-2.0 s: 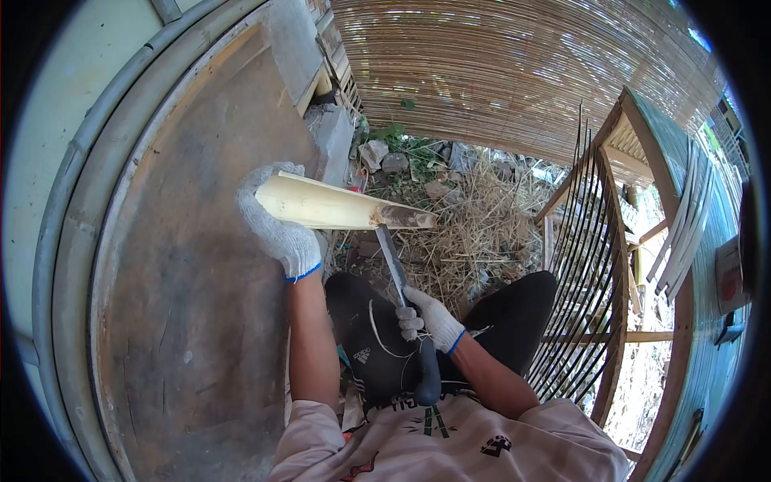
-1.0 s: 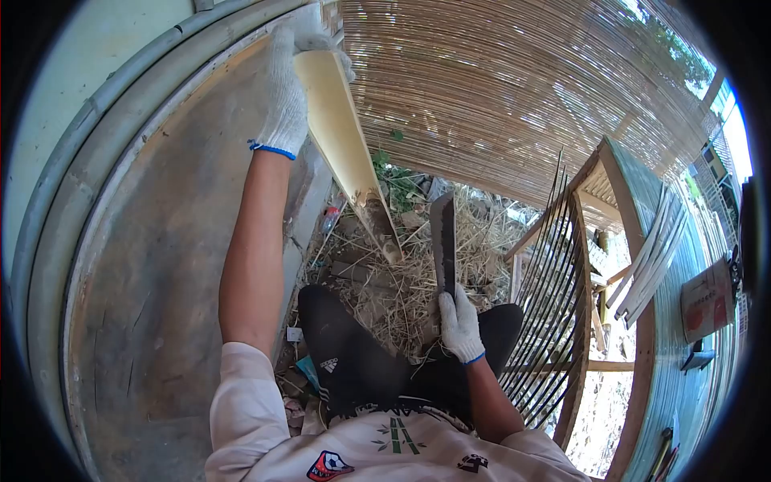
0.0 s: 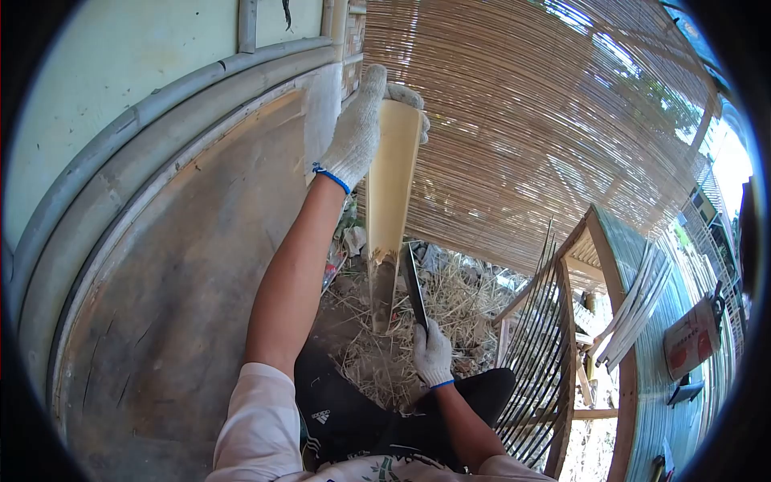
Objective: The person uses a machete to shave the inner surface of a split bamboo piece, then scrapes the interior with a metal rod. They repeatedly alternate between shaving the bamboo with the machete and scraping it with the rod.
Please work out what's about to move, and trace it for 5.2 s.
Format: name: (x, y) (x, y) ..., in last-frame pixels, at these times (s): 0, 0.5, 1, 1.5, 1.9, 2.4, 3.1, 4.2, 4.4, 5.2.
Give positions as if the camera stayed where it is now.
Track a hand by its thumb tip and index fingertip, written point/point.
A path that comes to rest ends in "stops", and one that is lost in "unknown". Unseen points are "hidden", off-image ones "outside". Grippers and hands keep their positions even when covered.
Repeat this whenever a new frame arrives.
split bamboo piece: (389, 217) (394, 214) (396, 204) (404, 209) (394, 216) (363, 219) (341, 223) (341, 215) (335, 222) (333, 221)
machete: (417, 301) (414, 299) (416, 292) (421, 292) (415, 307) (401, 304) (394, 305) (394, 289) (383, 299) (390, 297)
left hand: (375, 65)/(416, 103) (386, 70)/(426, 109) (393, 71)/(430, 107) (414, 76)/(441, 115) (406, 74)/(435, 114) (363, 76)/(399, 113) (337, 78)/(377, 117) (326, 74)/(360, 106) (321, 78)/(354, 110) (311, 77)/(345, 105)
right hand: (421, 327)/(421, 324) (416, 323)/(419, 321) (420, 316)/(422, 313) (425, 314)/(427, 314) (426, 330)/(428, 330) (410, 323)/(415, 327) (404, 325)/(411, 331) (396, 307)/(402, 310) (394, 317)/(404, 325) (394, 320)/(399, 324)

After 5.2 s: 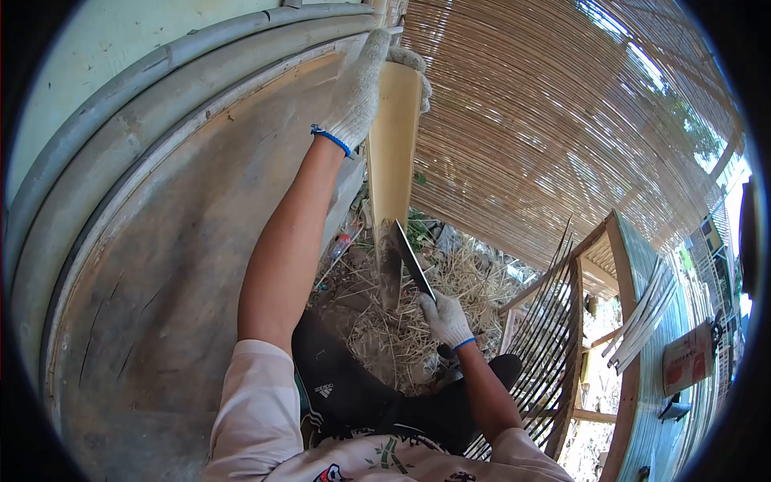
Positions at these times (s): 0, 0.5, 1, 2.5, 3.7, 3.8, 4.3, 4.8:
split bamboo piece: (390, 188) (392, 186) (394, 184) (390, 185) (424, 172) (417, 179) (452, 189) (453, 193)
machete: (418, 274) (406, 271) (405, 270) (419, 261) (433, 265) (430, 267) (445, 274) (444, 274)
left hand: (388, 33)/(418, 69) (388, 31)/(421, 69) (391, 36)/(423, 74) (377, 31)/(411, 64) (411, 26)/(437, 58) (399, 28)/(428, 60) (465, 40)/(488, 77) (484, 51)/(499, 87)
right hand: (420, 298)/(423, 302) (411, 295)/(417, 317) (408, 293)/(409, 311) (421, 278)/(425, 289) (438, 287)/(430, 299) (436, 293)/(430, 294) (446, 299)/(451, 290) (446, 301)/(450, 302)

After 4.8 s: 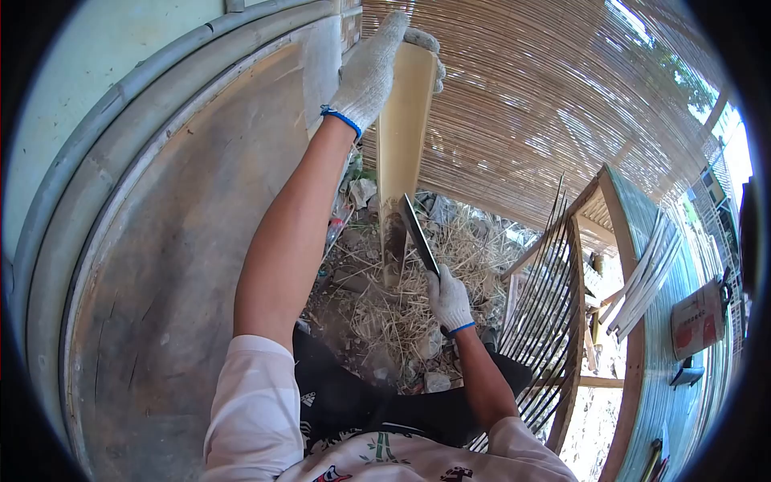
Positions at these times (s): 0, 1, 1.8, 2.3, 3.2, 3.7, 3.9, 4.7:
split bamboo piece: (399, 166) (339, 185) (327, 185) (333, 189) (325, 195) (324, 195) (324, 190) (320, 199)
machete: (424, 248) (393, 259) (362, 263) (370, 268) (362, 268) (361, 268) (358, 264) (363, 271)
left hand: (405, 13)/(433, 47) (305, 33)/(347, 56) (251, 55)/(280, 63) (249, 55)/(284, 64) (235, 64)/(272, 67) (233, 68)/(267, 68) (238, 69)/(270, 70) (221, 79)/(263, 75)
right hand: (429, 276)/(434, 275) (398, 283)/(403, 283) (359, 288)/(364, 286) (368, 296)/(375, 297) (363, 295)/(368, 292) (363, 292)/(368, 292) (364, 291)/(369, 288) (362, 298)/(370, 298)

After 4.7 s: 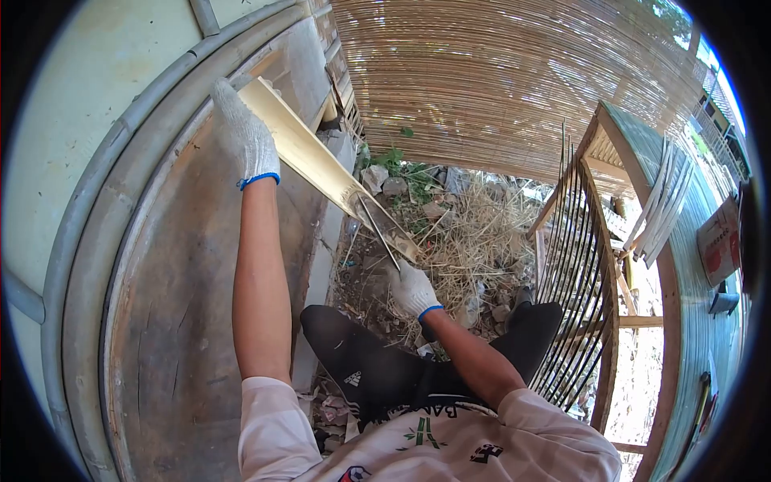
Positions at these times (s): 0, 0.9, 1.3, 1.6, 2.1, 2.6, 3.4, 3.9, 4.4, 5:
split bamboo piece: (328, 176) (343, 162) (365, 148) (372, 153) (379, 152) (372, 151) (359, 162) (365, 163) (365, 161) (358, 167)
machete: (385, 245) (411, 233) (429, 224) (417, 225) (424, 227) (416, 237) (395, 241) (398, 238) (389, 240) (392, 244)
left hand: (216, 89)/(252, 79) (248, 60)/(286, 61) (290, 30)/(329, 38) (296, 38)/(334, 44) (319, 25)/(363, 38) (301, 24)/(343, 28) (255, 62)/(286, 54) (256, 58)/(297, 54) (253, 62)/(289, 57) (239, 74)/(284, 64)
right hand: (389, 271)/(397, 270) (417, 247)/(422, 241) (432, 244)/(439, 242) (430, 243)/(435, 248) (434, 248)/(440, 250) (421, 260)/(424, 252) (403, 270)/(409, 266) stops

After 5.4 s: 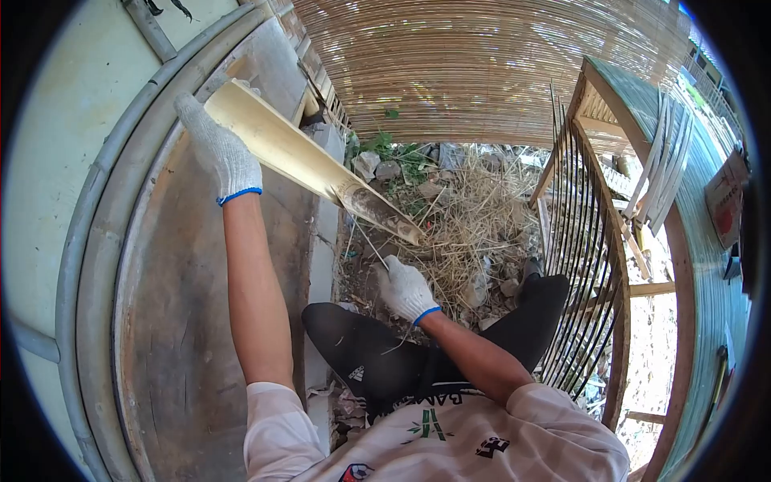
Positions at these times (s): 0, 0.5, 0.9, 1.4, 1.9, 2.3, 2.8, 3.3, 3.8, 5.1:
split bamboo piece: (316, 169) (314, 170) (310, 168) (311, 171) (312, 187) (308, 191) (330, 192) (323, 197) stops
machete: (367, 241) (369, 239) (368, 241) (402, 271) (376, 283) (380, 284) (371, 291) (373, 279) (371, 276) (358, 248)
left hand: (177, 110)/(223, 85) (182, 113)/(206, 95) (176, 114)/(217, 89) (174, 115)/(222, 88) (164, 148)/(211, 111) (161, 154)/(208, 117) (210, 154)/(245, 133) (200, 170)/(242, 148) (200, 175)/(238, 152) (209, 175)/(242, 151)
right hand: (380, 267)/(388, 268) (380, 267)/(386, 262) (379, 269)/(387, 266) (405, 271)/(400, 277) (382, 279)/(374, 291) (383, 282)/(376, 291) (378, 285)/(369, 296) (374, 270)/(374, 283) (376, 270)/(374, 285) (374, 284)/(378, 268)

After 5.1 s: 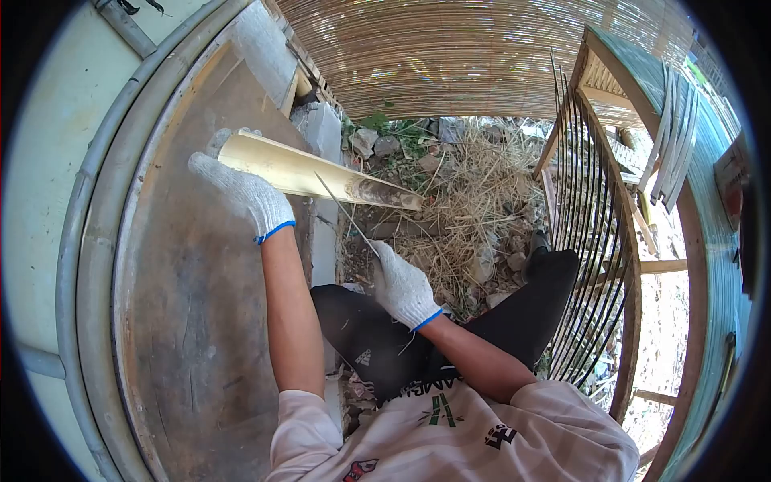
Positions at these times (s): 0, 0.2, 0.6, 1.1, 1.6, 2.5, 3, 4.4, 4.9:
split bamboo piece: (320, 178) (324, 175) (324, 180) (328, 177) (329, 175) (342, 168) (346, 165) (302, 159) (273, 192)
machete: (358, 229) (362, 226) (346, 234) (352, 230) (370, 227) (386, 230) (395, 229) (475, 225) (473, 248)
left hand: (192, 165)/(227, 136) (195, 160)/(229, 131) (193, 164)/(227, 135) (199, 165)/(232, 132) (198, 162)/(230, 128) (215, 149)/(252, 118) (228, 149)/(270, 116) (152, 76)/(183, 70) (207, 183)/(230, 168)
right hand: (376, 265)/(379, 248) (384, 265)/(386, 246) (372, 268)/(374, 249) (379, 265)/(381, 251) (392, 255)/(396, 247) (406, 267)/(409, 256) (411, 262)/(416, 253) (460, 254)/(456, 251) (462, 271)/(454, 269)

